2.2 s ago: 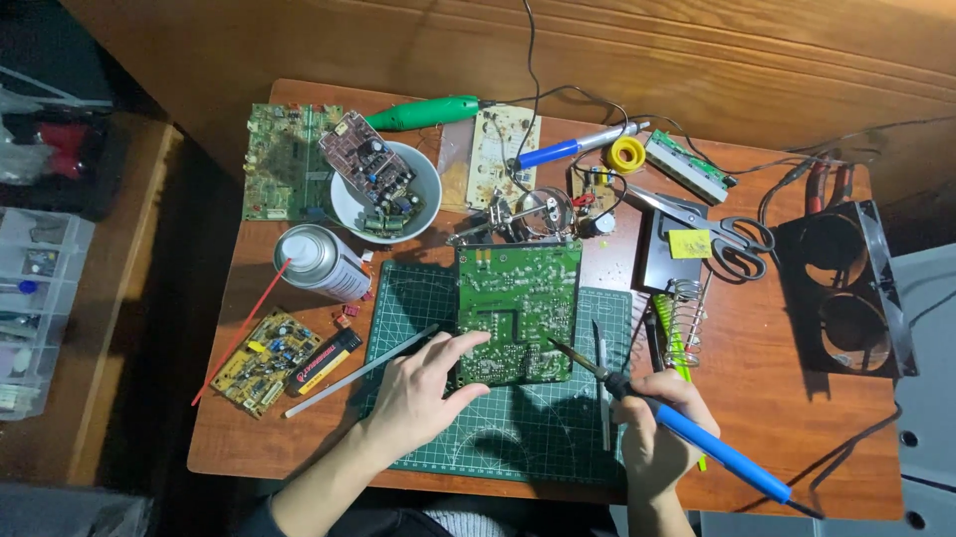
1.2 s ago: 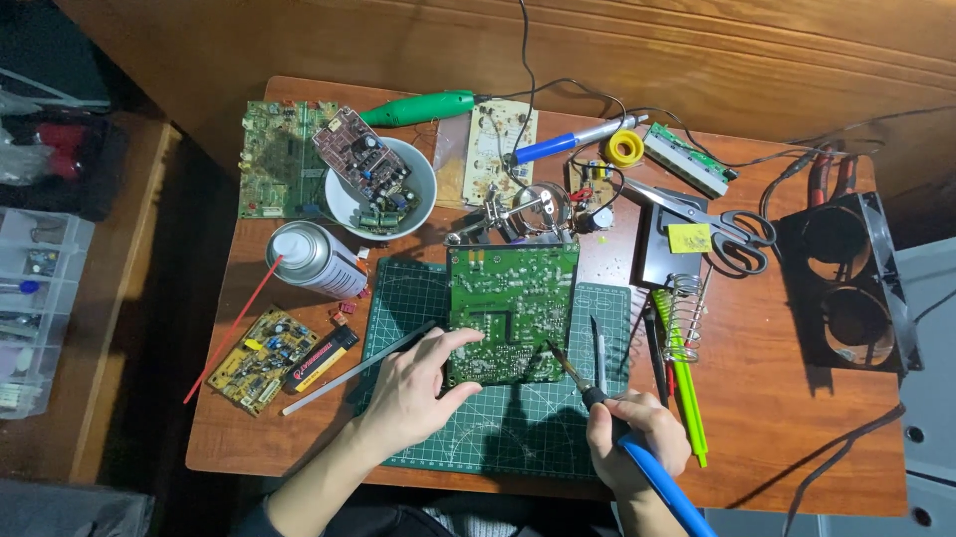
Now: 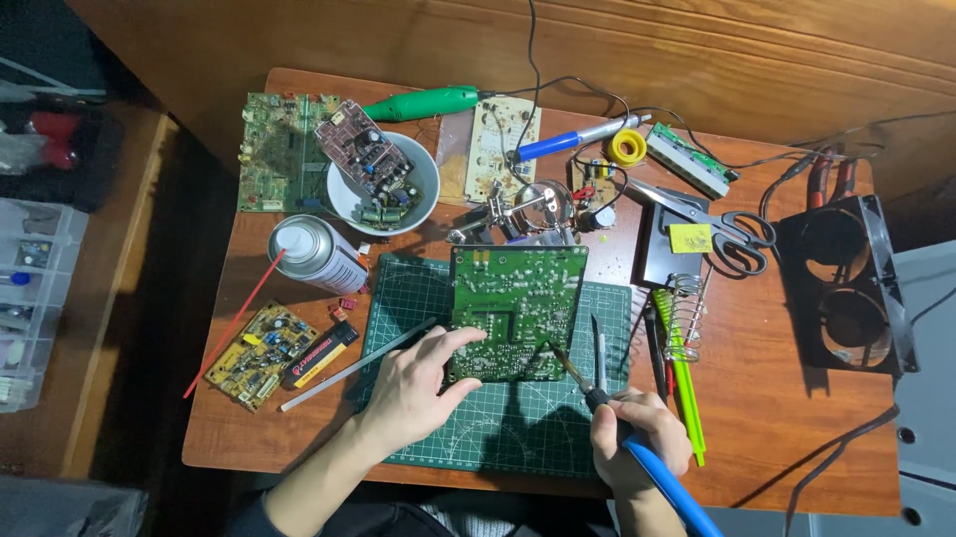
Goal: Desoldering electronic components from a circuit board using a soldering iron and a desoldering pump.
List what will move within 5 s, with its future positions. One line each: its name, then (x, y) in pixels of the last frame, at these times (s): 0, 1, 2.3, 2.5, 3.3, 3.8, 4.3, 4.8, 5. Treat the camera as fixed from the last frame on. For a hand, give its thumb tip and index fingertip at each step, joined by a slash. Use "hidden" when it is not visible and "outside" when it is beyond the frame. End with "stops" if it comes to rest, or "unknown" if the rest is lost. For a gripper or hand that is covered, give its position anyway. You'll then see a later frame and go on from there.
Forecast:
right hand: (604, 409)/(615, 411) (605, 412)/(614, 414) (616, 402)/(626, 417) (620, 401)/(629, 417) (615, 404)/(626, 420) (619, 400)/(628, 424) (625, 401)/(632, 424) (619, 401)/(629, 421) (611, 405)/(621, 418)

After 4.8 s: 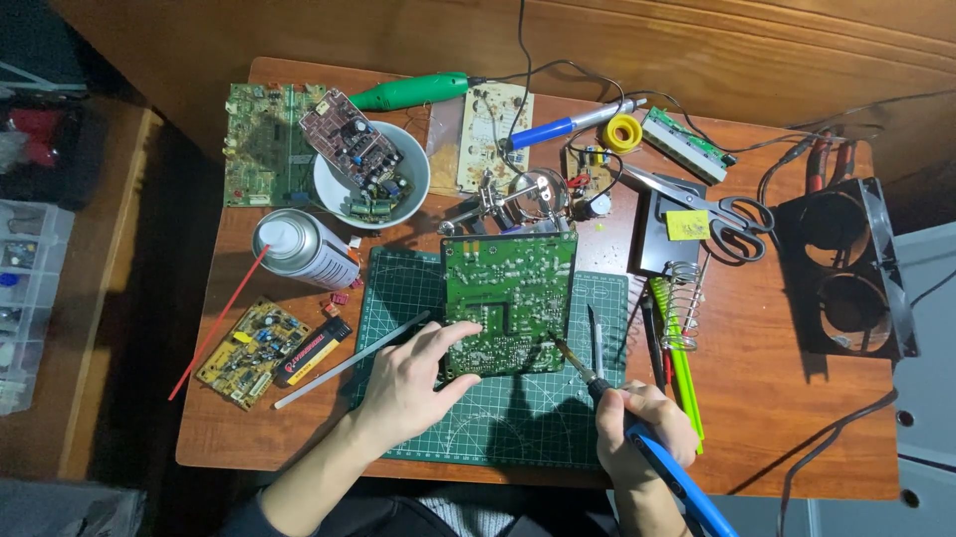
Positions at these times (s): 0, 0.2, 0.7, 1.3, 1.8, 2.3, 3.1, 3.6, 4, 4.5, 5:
right hand: (616, 393)/(626, 412) (607, 397)/(618, 409) (604, 398)/(614, 409) (599, 394)/(610, 401) (604, 399)/(613, 405) (604, 402)/(614, 407) (614, 409)/(620, 412) (609, 409)/(616, 412) (619, 408)/(623, 411) (600, 397)/(608, 402) (598, 396)/(607, 401)

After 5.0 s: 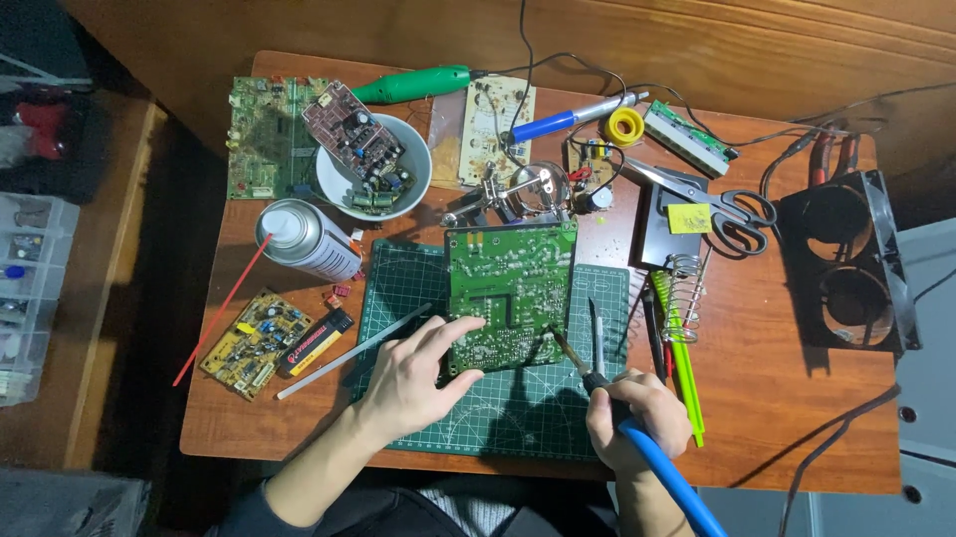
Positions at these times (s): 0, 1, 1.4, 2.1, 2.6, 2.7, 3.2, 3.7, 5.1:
large green circuit board: (509, 297) (510, 296) (510, 298) (510, 298) (515, 304) (515, 303) (513, 302) (512, 301) (494, 315)
blue-handled soldering iron: (629, 427) (633, 427) (627, 434) (625, 430) (628, 436) (628, 436) (622, 434) (617, 435) (641, 454)
left hand: (480, 371)/(475, 323) (479, 371)/(476, 323) (479, 370)/(477, 323) (480, 371)/(477, 325) (481, 371)/(482, 331) (481, 372)/(482, 332) (481, 374)/(480, 330) (481, 373)/(480, 329) (471, 394)/(468, 338)
right hand: (599, 387)/(607, 392) (604, 389)/(614, 391) (596, 395)/(604, 398) (596, 393)/(605, 396) (603, 399)/(610, 403) (601, 399)/(608, 401) (592, 394)/(597, 400) (589, 394)/(594, 403) (624, 426)/(629, 422)

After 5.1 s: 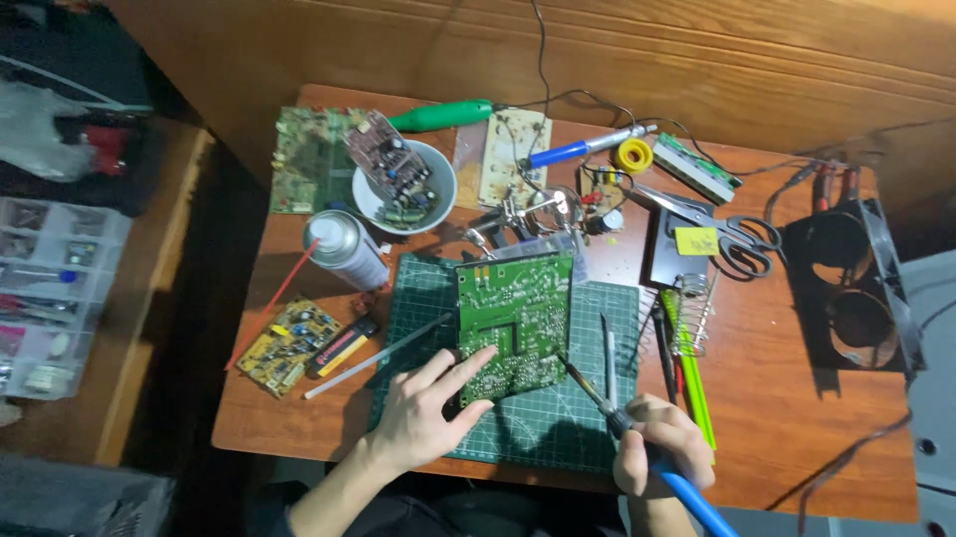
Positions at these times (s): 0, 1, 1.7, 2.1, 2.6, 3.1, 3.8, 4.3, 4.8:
large green circuit board: (514, 327) (506, 334) (505, 336) (501, 359) (509, 349) (509, 347) stops
blue-handled soldering iron: (653, 461) (662, 454) (656, 452) (661, 455) (656, 453) (636, 449) (627, 445) stops
left hand: (490, 401)/(489, 347) (483, 410)/(480, 339) (483, 407)/(486, 348) (480, 435)/(476, 351) (486, 423)/(486, 348) (498, 425)/(479, 344) (505, 417)/(484, 343) stops
right hand: (637, 434)/(641, 431) (642, 418)/(645, 420) (634, 415)/(639, 421) (643, 419)/(646, 423) (635, 417)/(638, 422) (608, 410)/(615, 417) (598, 407)/(603, 417) stops

